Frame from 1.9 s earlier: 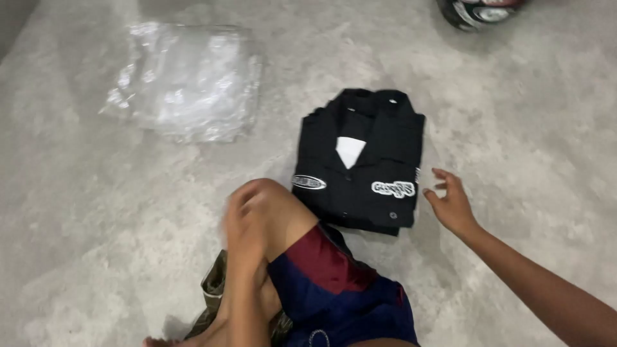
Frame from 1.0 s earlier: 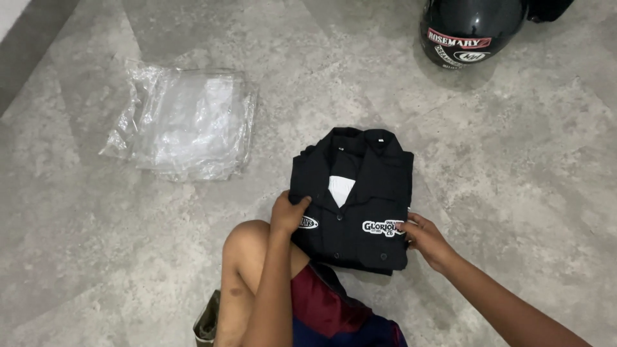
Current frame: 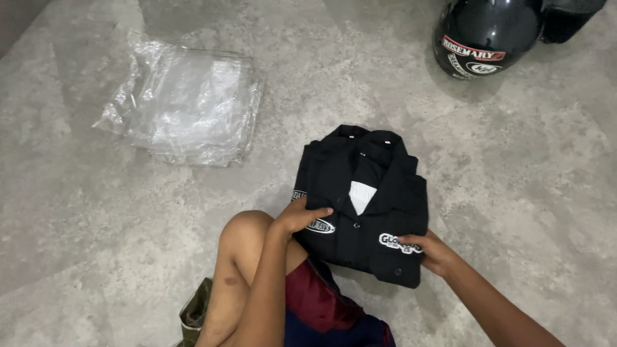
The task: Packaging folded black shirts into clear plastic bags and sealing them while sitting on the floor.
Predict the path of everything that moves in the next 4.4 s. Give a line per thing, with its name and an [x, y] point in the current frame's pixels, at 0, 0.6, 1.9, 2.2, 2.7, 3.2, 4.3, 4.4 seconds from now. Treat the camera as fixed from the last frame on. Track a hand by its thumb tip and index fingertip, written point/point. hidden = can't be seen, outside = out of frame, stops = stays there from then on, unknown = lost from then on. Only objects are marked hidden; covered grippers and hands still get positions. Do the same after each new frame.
folded black collared shirt: [366, 210] [382, 202] [164, 274] [154, 279] [148, 271] stops
clear plastic bag: [188, 103] [188, 103] [188, 103] [188, 103] [188, 103] [191, 99] [78, 260] [80, 280]
left hand: [334, 210]/[321, 205] [347, 199]/[333, 193] [159, 314]/[142, 325] [163, 304]/[129, 304] [205, 265]/[182, 256] [206, 263]/[184, 253] [65, 326]/[34, 338] [85, 313]/[62, 311]
right hand: [398, 240]/[399, 228] [428, 228]/[430, 215] [217, 244]/[216, 220] [225, 246]/[222, 225] [223, 150]/[224, 132] [232, 147]/[233, 139] [167, 284]/[166, 285] [168, 300]/[166, 299]

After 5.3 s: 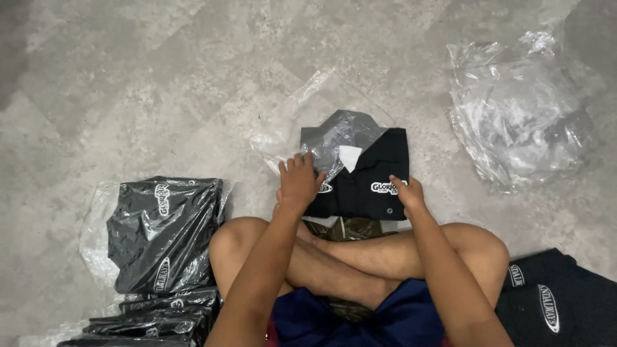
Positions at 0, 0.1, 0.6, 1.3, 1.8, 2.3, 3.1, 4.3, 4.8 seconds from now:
folded black collared shirt: [355, 172] [362, 166] [405, 151] [396, 167] [390, 164] [393, 181] [408, 182] [381, 166] [367, 169]
clear plastic bag: [323, 130] [314, 125] [301, 129] [287, 136] [282, 135] [282, 135] [280, 138] [289, 128] [306, 137]
left hand: [325, 174]/[309, 154] [314, 178]/[305, 157] [308, 172]/[289, 167] [322, 173]/[307, 163] [359, 194]/[343, 192] [363, 186]/[356, 190] [332, 185]/[321, 165] [328, 153]/[329, 153] [345, 163]/[344, 161]
right hand: [390, 176]/[396, 177] [401, 175]/[405, 175] [388, 192]/[404, 164] [354, 184]/[372, 184] [369, 141]/[367, 108] [373, 170]/[383, 160] [387, 194]/[387, 161] [364, 164]/[350, 133] [350, 163]/[340, 136]

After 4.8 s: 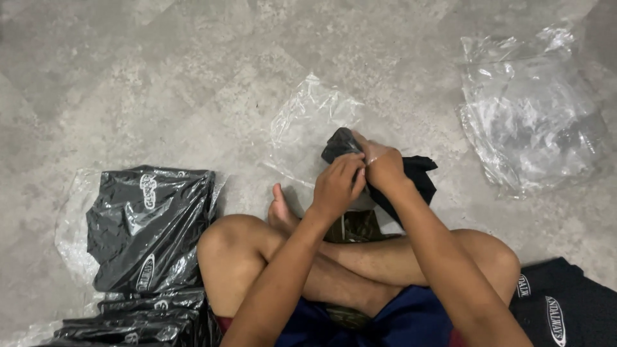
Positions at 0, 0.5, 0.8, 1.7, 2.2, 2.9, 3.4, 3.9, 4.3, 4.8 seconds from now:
folded black collared shirt: [382, 172] [378, 156] [381, 166] [373, 169] [360, 169] [359, 161] [362, 149] [361, 149] stops
clear plastic bag: [320, 135] [338, 123] [339, 129] [344, 133] [339, 129] [343, 119] [344, 111] [344, 115] [344, 112] [339, 113]
left hand: [363, 168]/[362, 166] [371, 181]/[370, 174] [314, 160]/[292, 171] [341, 165]/[326, 173] [332, 167]/[317, 170] [335, 169]/[319, 173] [326, 167]/[299, 157] [326, 182]/[326, 180] [338, 189]/[328, 181] [357, 183]/[343, 173]
right hand: [363, 163]/[354, 133] [367, 194]/[370, 171] [346, 206]/[336, 178] [399, 170]/[430, 142] [392, 169]/[406, 168] [413, 163]/[410, 159] [381, 169]/[405, 151] [342, 198]/[345, 188] [394, 165]/[418, 151] [385, 169]/[392, 162]

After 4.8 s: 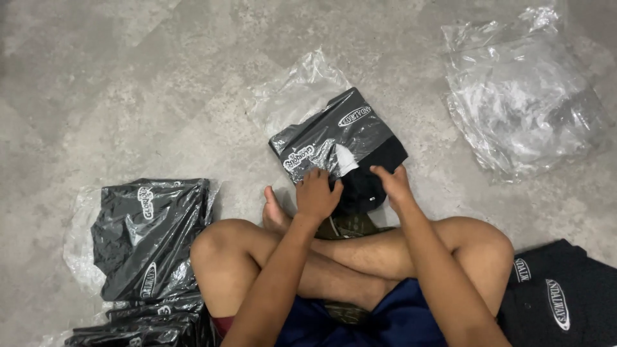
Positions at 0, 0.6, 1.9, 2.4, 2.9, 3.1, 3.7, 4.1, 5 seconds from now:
folded black collared shirt: [339, 151] [327, 152] [339, 143] [344, 139] [343, 138] [347, 140] [314, 148] [316, 148] [349, 142]
clear plastic bag: [318, 120] [311, 121] [322, 128] [327, 127] [327, 129] [332, 134] [298, 143] [305, 142] [348, 136]
left hand: [340, 183]/[328, 175] [378, 159]/[351, 140] [316, 175]/[316, 181] [326, 168]/[320, 175] [345, 181]/[340, 182] [358, 196]/[344, 192] [371, 141]/[343, 117] [350, 138]/[353, 126] [357, 199]/[346, 175]
right hand: [370, 168]/[378, 160] [365, 172]/[381, 158] [346, 189]/[350, 174] [357, 177]/[357, 166] [361, 174]/[355, 171] [368, 169]/[367, 167] [335, 202]/[340, 182] [341, 199]/[351, 157] [378, 166]/[370, 166]

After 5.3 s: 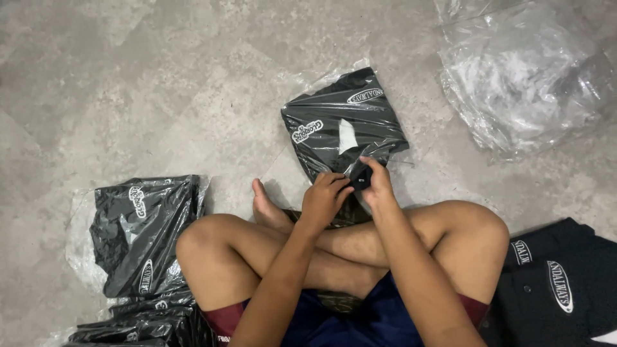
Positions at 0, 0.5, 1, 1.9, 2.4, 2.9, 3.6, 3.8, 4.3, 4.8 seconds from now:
folded black collared shirt: [344, 129] [353, 130] [351, 125] [342, 117] [349, 117] [358, 123] [357, 121] [356, 120] [351, 120] [354, 127]
clear plastic bag: [342, 123] [351, 126] [350, 124] [342, 117] [349, 118] [358, 126] [358, 127] [358, 126] [351, 125] [354, 131]
left hand: [353, 183]/[345, 166] [300, 145]/[311, 157] [323, 163]/[323, 168] [387, 166]/[377, 163] [384, 170]/[385, 165] [324, 154]/[309, 163] [395, 185]/[400, 174] [395, 178]/[402, 173] [364, 192]/[368, 189] [370, 197]/[373, 191]
right hand: [385, 150]/[377, 150] [379, 154]/[373, 150] [361, 158]/[360, 155] [371, 157]/[366, 153] [369, 159]/[366, 155] [368, 153]/[371, 152] [380, 148]/[367, 150] [385, 146]/[364, 150] [380, 147]/[370, 152] [376, 148]/[362, 154]

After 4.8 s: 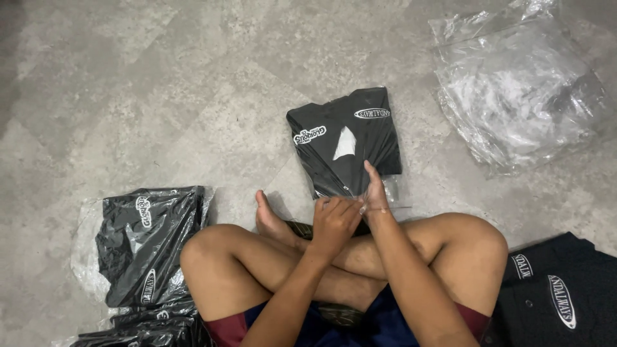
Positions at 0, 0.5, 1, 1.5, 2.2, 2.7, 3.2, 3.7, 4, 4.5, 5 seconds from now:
folded black collared shirt: [345, 140] [375, 99] [333, 132] [333, 131] [335, 130] [334, 130] [336, 131] [334, 131] [340, 131] stops
clear plastic bag: [345, 144] [376, 106] [334, 139] [334, 136] [335, 135] [335, 135] [336, 135] [334, 133] [340, 131] stops
left hand: [361, 207]/[363, 202] [313, 172]/[313, 162] [309, 179]/[303, 160] [337, 195]/[342, 180] [338, 205]/[341, 179] [338, 201]/[341, 181] [338, 196]/[342, 188] [335, 191]/[333, 186] [312, 198]/[312, 198] [327, 183]/[327, 178] [344, 202]/[354, 182]
right hand: [367, 161]/[354, 166] [360, 147]/[368, 139] [349, 204]/[337, 187] [365, 185]/[360, 176] [362, 210]/[363, 198] [363, 197]/[361, 196] [364, 196]/[361, 187] [361, 175]/[364, 175] [372, 173]/[373, 173] [379, 175]/[388, 175] [384, 162]/[391, 153]

